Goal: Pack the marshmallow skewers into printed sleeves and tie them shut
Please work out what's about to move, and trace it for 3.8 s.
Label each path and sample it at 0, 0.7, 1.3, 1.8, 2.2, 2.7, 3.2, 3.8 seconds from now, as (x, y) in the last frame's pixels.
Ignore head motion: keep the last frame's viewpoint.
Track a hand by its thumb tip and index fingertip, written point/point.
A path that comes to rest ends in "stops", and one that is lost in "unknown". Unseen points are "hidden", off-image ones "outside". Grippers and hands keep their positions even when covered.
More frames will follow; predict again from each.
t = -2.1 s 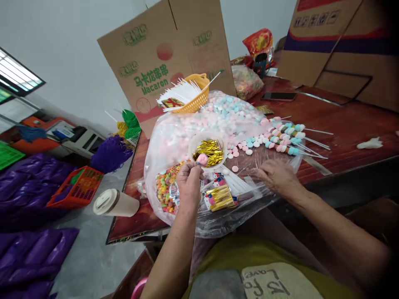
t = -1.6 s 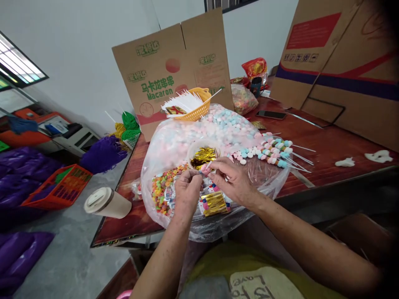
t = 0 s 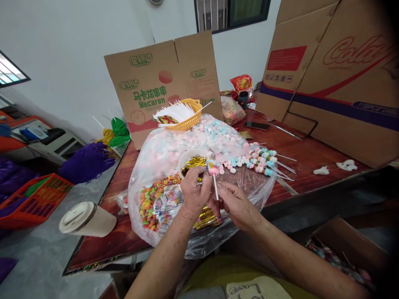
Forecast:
marshmallow skewer in printed sleeve: (212, 167) (217, 151) (272, 92) (235, 104) (203, 131) (186, 159) (189, 164) (186, 170)
left hand: (206, 173)/(208, 173) (214, 167)/(218, 164) (271, 123)/(268, 128) (237, 126)/(237, 132) (207, 150)/(209, 153) (193, 172)/(189, 166) (198, 175)/(195, 171) (192, 176)/(193, 178)
right hand: (214, 184)/(212, 199) (221, 177)/(220, 181) (270, 127)/(264, 134) (248, 128)/(245, 143) (210, 151)/(212, 160) (203, 176)/(201, 181) (207, 183)/(204, 186) (204, 187)/(200, 187)

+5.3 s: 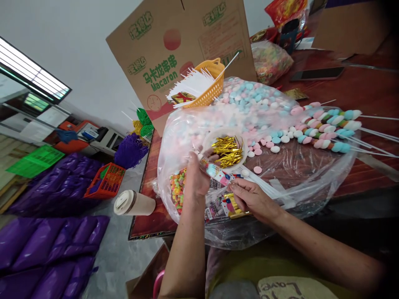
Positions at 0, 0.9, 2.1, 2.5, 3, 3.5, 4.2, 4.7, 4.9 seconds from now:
marshmallow skewer in printed sleeve: (215, 173) (218, 176) (220, 154) (237, 141) (248, 141) (239, 152) (241, 151) (250, 162) (249, 168)
left hand: (192, 148)/(205, 149) (197, 153)/(212, 151) (227, 172)/(229, 167) (240, 165)/(241, 160) (246, 166)/(253, 162) (252, 174)/(255, 178) (248, 173)/(252, 172) (244, 169)/(247, 168) (245, 174)/(248, 173)
right hand: (229, 185)/(231, 195) (231, 190)/(233, 202) (230, 170)/(230, 182) (246, 164)/(244, 176) (264, 169)/(259, 187) (258, 163)/(258, 178) (268, 168)/(266, 186) (264, 164)/(261, 165) (259, 166)/(259, 168)

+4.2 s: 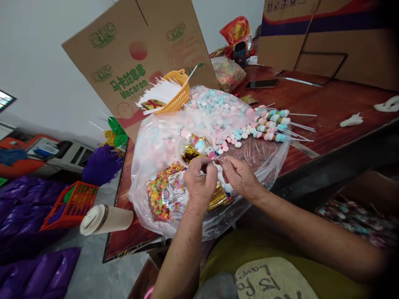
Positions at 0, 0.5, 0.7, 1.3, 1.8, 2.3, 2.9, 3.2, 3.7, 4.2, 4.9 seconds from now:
marshmallow skewer in printed sleeve: (202, 147) (211, 156) (209, 160) (210, 158) (200, 156) (202, 161) (194, 172) (199, 167) (206, 179) (195, 172) (190, 177)
left hand: (209, 165)/(213, 164) (208, 162)/(210, 161) (207, 167)/(209, 166) (210, 163)/(211, 155) (191, 153)/(196, 154) (196, 154)/(201, 156) (195, 155)/(197, 158) (197, 156)/(197, 156) (191, 179)/(193, 173) (189, 159)/(194, 160) (189, 156)/(187, 155)
right hand: (221, 158)/(225, 174) (220, 156)/(220, 158) (215, 157)/(216, 159) (212, 147)/(213, 146) (205, 124)/(204, 129) (207, 153)/(203, 152) (202, 159)/(205, 154) (197, 154)/(203, 149) (194, 161)/(196, 164) (195, 158)/(196, 157) (192, 166)/(192, 158)

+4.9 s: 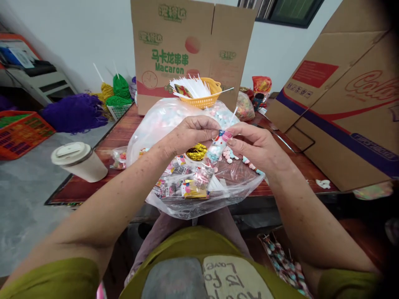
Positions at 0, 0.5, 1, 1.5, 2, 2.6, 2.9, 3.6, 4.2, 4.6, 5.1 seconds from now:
marshmallow skewer in printed sleeve: (215, 151) (217, 168) (193, 159) (195, 161) (199, 162) (204, 162) (210, 164) (215, 152) (204, 157) stops
left hand: (224, 136)/(220, 136) (227, 152)/(223, 152) (201, 149)/(198, 148) (197, 154)/(193, 153) unknown
right hand: (226, 143)/(223, 140) (232, 155)/(229, 153) (261, 159)/(254, 155) (242, 193)/(241, 186) (267, 188)/(263, 187) (235, 165)/(233, 172) (221, 158)/(215, 163) (217, 168)/(217, 177) (211, 172)/(215, 164) (208, 169)/(205, 164) (206, 163)/(207, 172)

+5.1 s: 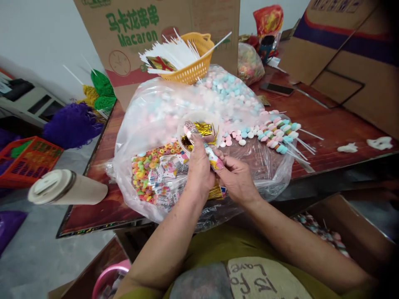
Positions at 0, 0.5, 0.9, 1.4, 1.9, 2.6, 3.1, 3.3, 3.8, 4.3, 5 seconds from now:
marshmallow skewer in printed sleeve: (208, 152) (211, 140) (209, 139) (207, 146) (213, 157) (235, 143) (246, 143) (242, 145) (226, 158) (214, 150) (203, 150)
left hand: (195, 132)/(214, 138) (214, 161)/(215, 157) (210, 160)/(213, 162) (213, 167)/(213, 171) (210, 167)/(210, 170) (248, 155)/(248, 157) (257, 155)/(256, 158) (253, 158)/(252, 160) (240, 173)/(240, 178) (228, 177)/(227, 181) (193, 155)/(192, 156)
right hand: (213, 163)/(218, 174) (214, 152)/(219, 159) (218, 165)/(220, 163) (216, 166)/(220, 179) (224, 175)/(223, 183) (282, 180)/(294, 191) (293, 179)/(288, 183) (320, 176)/(307, 170) (248, 181)/(245, 188) (226, 181)/(230, 193) (221, 163)/(218, 170)

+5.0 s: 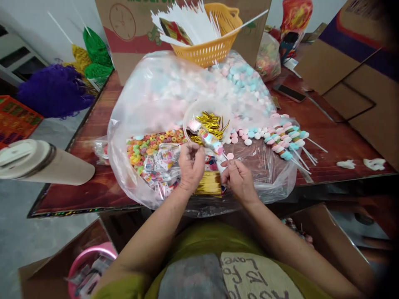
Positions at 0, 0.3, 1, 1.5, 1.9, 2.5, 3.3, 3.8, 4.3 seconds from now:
marshmallow skewer in printed sleeve: (211, 142) (209, 142) (194, 138) (205, 128) (214, 122) (207, 129) (237, 117) (235, 132) (241, 133)
left hand: (200, 146)/(198, 147) (170, 92)/(178, 102) (196, 109)/(201, 116) (227, 144)/(221, 146) (218, 148)/(215, 142) (218, 148)/(221, 152) (230, 135)/(228, 135) (227, 96)/(228, 102) (242, 116)/(232, 116)
right hand: (230, 159)/(223, 166) (228, 154)/(219, 165) (206, 163)/(203, 173) (218, 157)/(216, 170) (226, 154)/(217, 156) (222, 152)/(215, 150) (246, 140)/(241, 153) (253, 156)/(242, 164) (267, 152)/(254, 162)

